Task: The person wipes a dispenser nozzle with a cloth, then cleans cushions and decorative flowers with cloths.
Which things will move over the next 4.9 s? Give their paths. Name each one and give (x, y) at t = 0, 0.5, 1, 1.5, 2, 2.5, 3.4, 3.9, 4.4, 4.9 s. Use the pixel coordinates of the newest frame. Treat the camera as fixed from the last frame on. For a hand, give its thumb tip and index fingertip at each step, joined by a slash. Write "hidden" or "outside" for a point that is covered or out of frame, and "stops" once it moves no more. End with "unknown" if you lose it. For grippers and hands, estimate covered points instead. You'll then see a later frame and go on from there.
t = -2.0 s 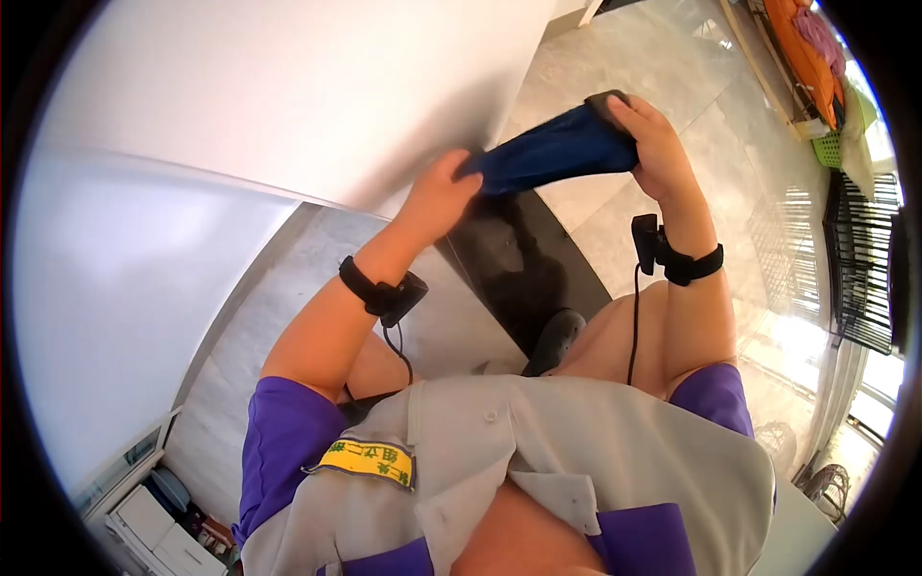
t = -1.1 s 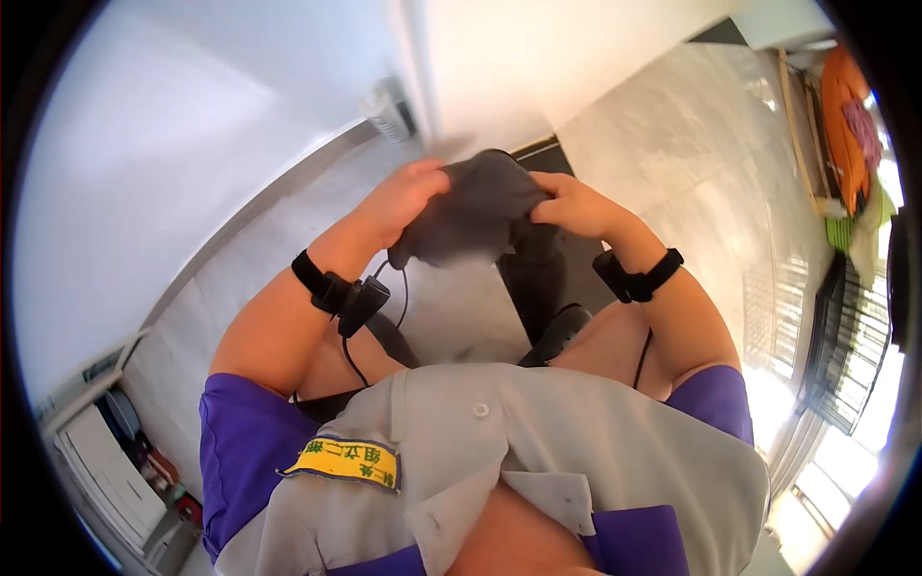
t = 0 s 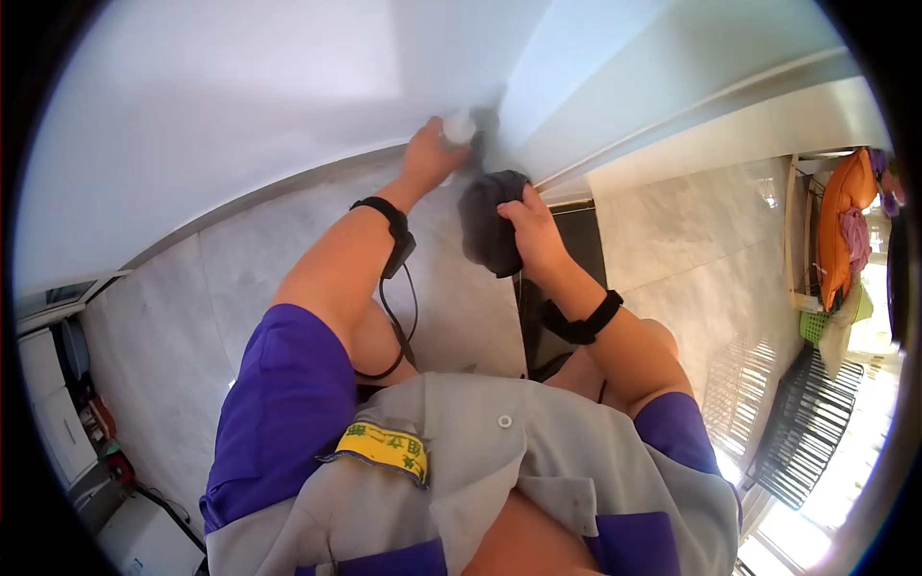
blue and gray cloth: (490, 220) (532, 251) (595, 268) (657, 286) (674, 259) (629, 302) (656, 266) (727, 257) (660, 272) (652, 281)
white sealant tube with nozzle: (458, 132) (501, 198) (594, 224) (651, 236) (653, 286) (638, 351) (638, 275) (630, 273) stops
left hand: (468, 146)/(449, 122) (483, 236)/(510, 178) (581, 269)/(592, 224) (634, 262)/(642, 221) (619, 307)/(645, 254) (598, 360)/(624, 325) (613, 299)/(630, 247) (611, 295)/(615, 246) (613, 291)/(631, 243) (602, 288)/(625, 244)
right hand: (503, 207)/(495, 189) (560, 234)/(547, 197) (609, 257)/(599, 242) (658, 298)/(672, 271) (681, 258)/(670, 227) (627, 345)/(616, 313) (647, 277)/(642, 241) (769, 247)/(744, 233) (655, 269)/(650, 239) (654, 272)/(647, 241)

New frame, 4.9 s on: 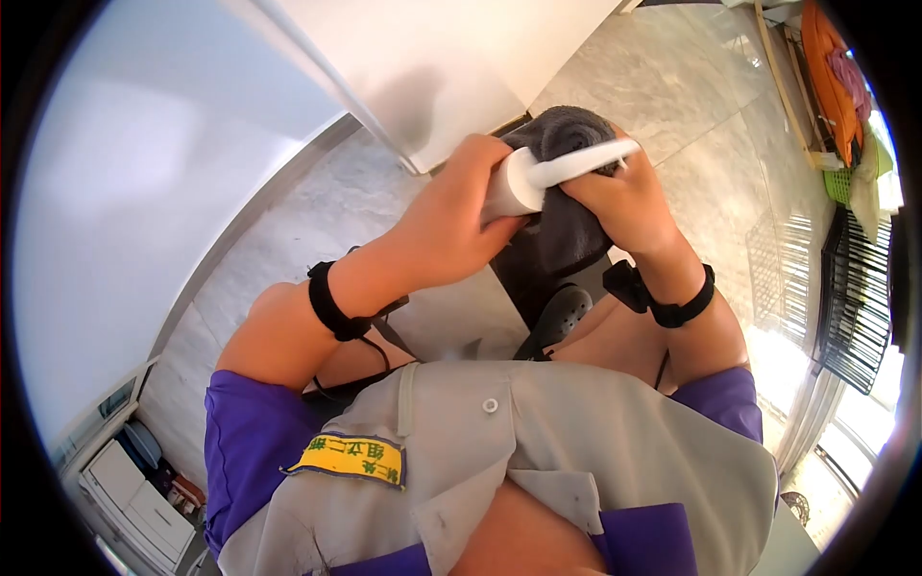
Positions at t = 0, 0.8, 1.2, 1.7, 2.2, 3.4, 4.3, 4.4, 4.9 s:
blue and gray cloth: (569, 187) (416, 169) (424, 240) (392, 202) (406, 207) (651, 152) hidden hidden hidden
white sealant tube with nozzle: (514, 184) (385, 245) (342, 148) (353, 115) (356, 118) hidden hidden hidden hidden
left hand: (514, 217)/(516, 155) (392, 265)/(406, 219) (363, 163)/(347, 131) (374, 125)/(356, 94) (368, 216)/(362, 198) (596, 150)/(625, 133) unknown
right hand: (566, 174)/(542, 139) (407, 186)/(417, 162) (393, 223)/(393, 152) (364, 186)/(379, 120) (412, 216)/(396, 186) (673, 188)/(678, 164) unknown

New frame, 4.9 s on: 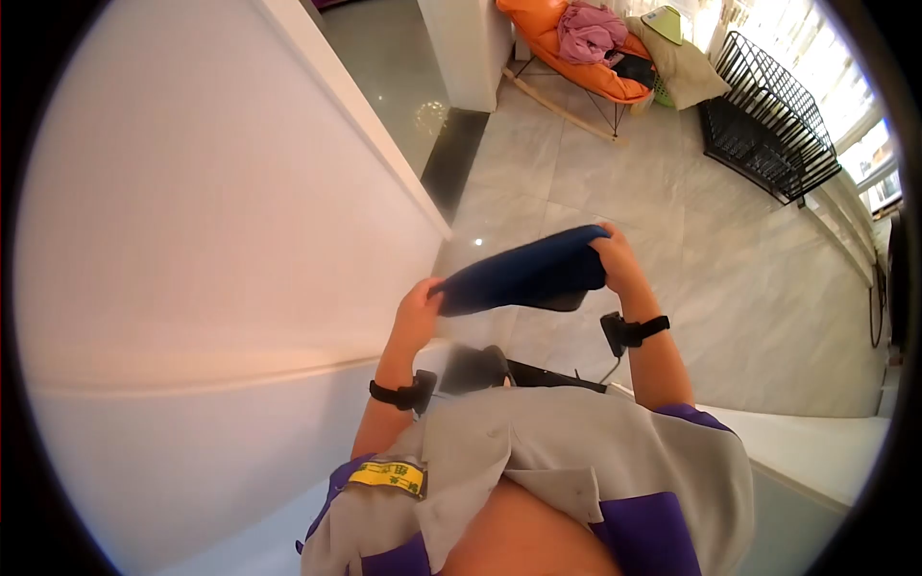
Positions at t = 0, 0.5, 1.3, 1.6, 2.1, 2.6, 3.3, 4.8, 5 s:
blue and gray cloth: (526, 274) (557, 175) (495, 145) (453, 147) (415, 153) (408, 121) (402, 107) (481, 65) (501, 31)
left hand: (439, 296)/(441, 282) (493, 217)/(484, 204) (479, 166)/(473, 174) (438, 161)/(432, 159) (419, 146)/(409, 159) (420, 115)/(402, 123) (415, 104)/(400, 104) (449, 49)/(444, 53) (467, 29)/(464, 35)
right hand: (587, 238)/(583, 228) (606, 142)/(593, 140) (501, 122)/(496, 130) (460, 124)/(453, 137) (408, 141)/(408, 146) (387, 117)/(390, 122) (382, 100)/(379, 107) (511, 58)/(504, 64) (538, 18)/(524, 25)

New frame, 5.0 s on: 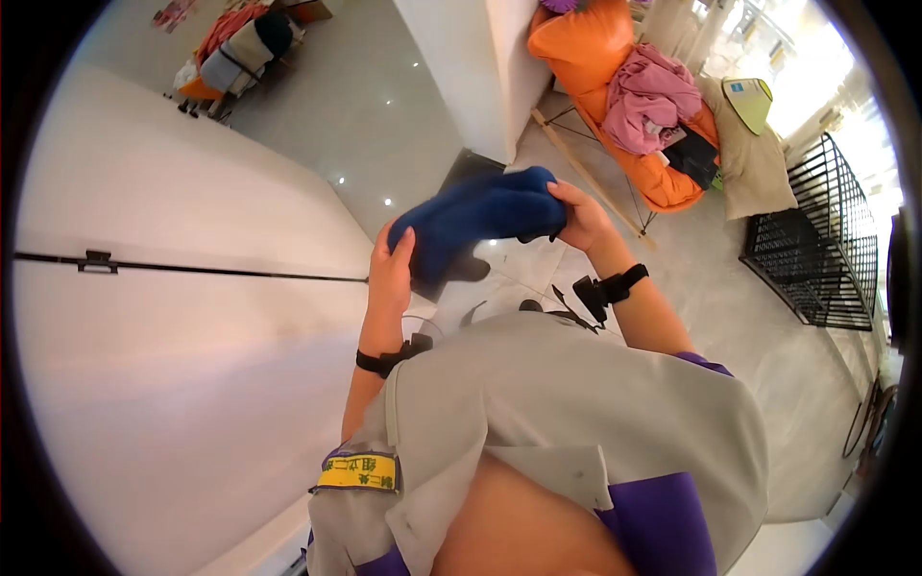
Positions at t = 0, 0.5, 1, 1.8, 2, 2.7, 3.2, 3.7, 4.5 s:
blue and gray cloth: (473, 219) (537, 172) (509, 83) (549, 28) (563, 29) (545, 45) (567, 26) (552, 48) (550, 34)
left hand: (407, 228)/(410, 217) (486, 137)/(492, 134) (466, 82)/(470, 76) (523, 19)/(522, 23) (536, 25)/(532, 28) (551, 61)/(539, 48) (563, 27)/(557, 16) (558, 63)/(551, 61) (551, 47)/(542, 47)
right hand: (549, 185)/(525, 181) (587, 172)/(580, 162) (551, 72)/(546, 67) (576, 26)/(573, 20) (588, 26)/(584, 21) (555, 47)/(548, 40) (574, 24)/(566, 17) (558, 44)/(554, 43) (561, 29)/(558, 28)

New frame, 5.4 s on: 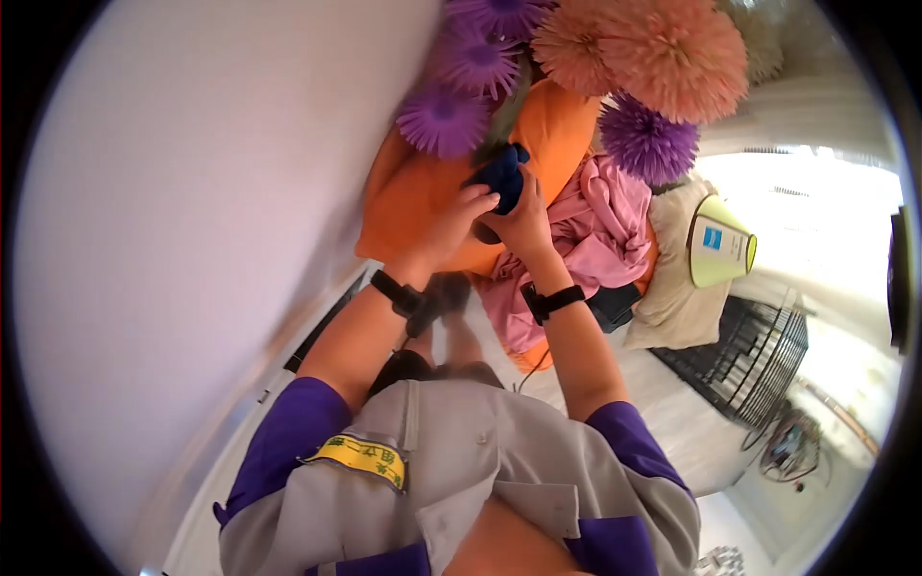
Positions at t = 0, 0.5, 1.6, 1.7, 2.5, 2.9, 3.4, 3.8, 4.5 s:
blue and gray cloth: (501, 176) (537, 144) (480, 173) (480, 174) (555, 153) (506, 109) (498, 149) (505, 117) (509, 75)
left hand: (491, 195)/(496, 188) (482, 163)/(476, 155) (478, 183)/(485, 176) (479, 182)/(488, 171) (490, 163)/(495, 173) (493, 170)/(495, 183) (496, 173)/(500, 187) (501, 176)/(501, 191) (502, 180)/(499, 194)
right hand: (484, 210)/(523, 163) (536, 169)/(559, 129) (517, 187)/(496, 157) (506, 200)/(481, 178) (560, 176)/(564, 141) (528, 110)/(508, 87) (516, 166)/(513, 131) (523, 140)/(516, 110) (525, 89)/(527, 63)

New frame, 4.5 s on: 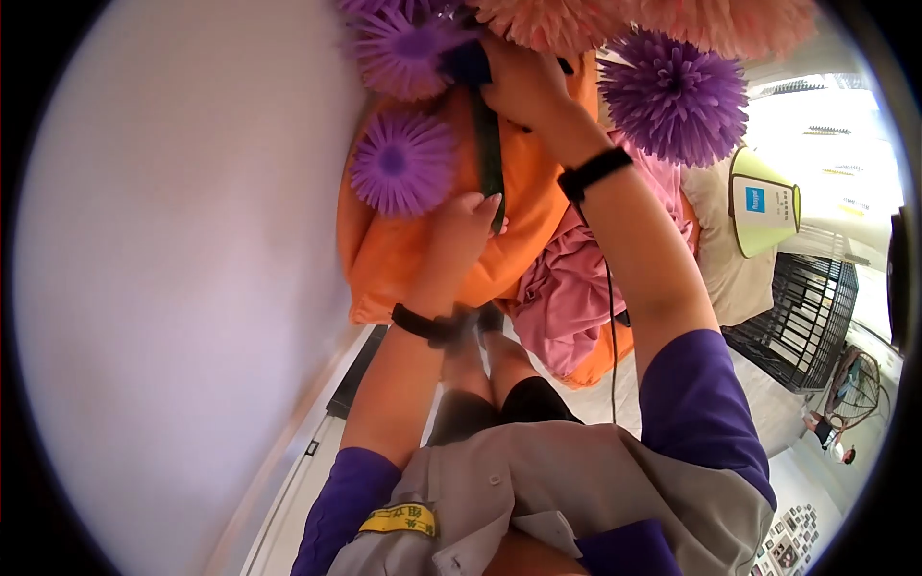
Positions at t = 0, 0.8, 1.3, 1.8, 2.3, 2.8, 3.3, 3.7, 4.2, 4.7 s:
blue and gray cloth: (467, 63) (556, 95) (480, 116) (507, 202) (477, 153) (470, 186) (610, 108) (459, 283) (559, 269) (660, 179)
orange cushion: (475, 202) (475, 202) (475, 202) (475, 202) (467, 226) (483, 232) (491, 214) (505, 220) (520, 239) (546, 243)
left hand: (498, 197)/(499, 215) (493, 214)/(495, 222) (492, 217)/(496, 223) (486, 217)/(492, 211) (426, 205)/(419, 182) (449, 237)/(458, 209) (461, 247)/(466, 216) (519, 289)/(490, 256) (538, 313)/(544, 287) (541, 311)/(557, 284)
right hand: (494, 75)/(485, 41) (559, 117)/(569, 71) (500, 133)/(479, 97) (516, 222)/(511, 188) (501, 178)/(483, 166) (488, 195)/(476, 181) (615, 110)/(612, 85) (502, 295)/(471, 278) (597, 294)/(573, 274) (673, 198)/(664, 173)

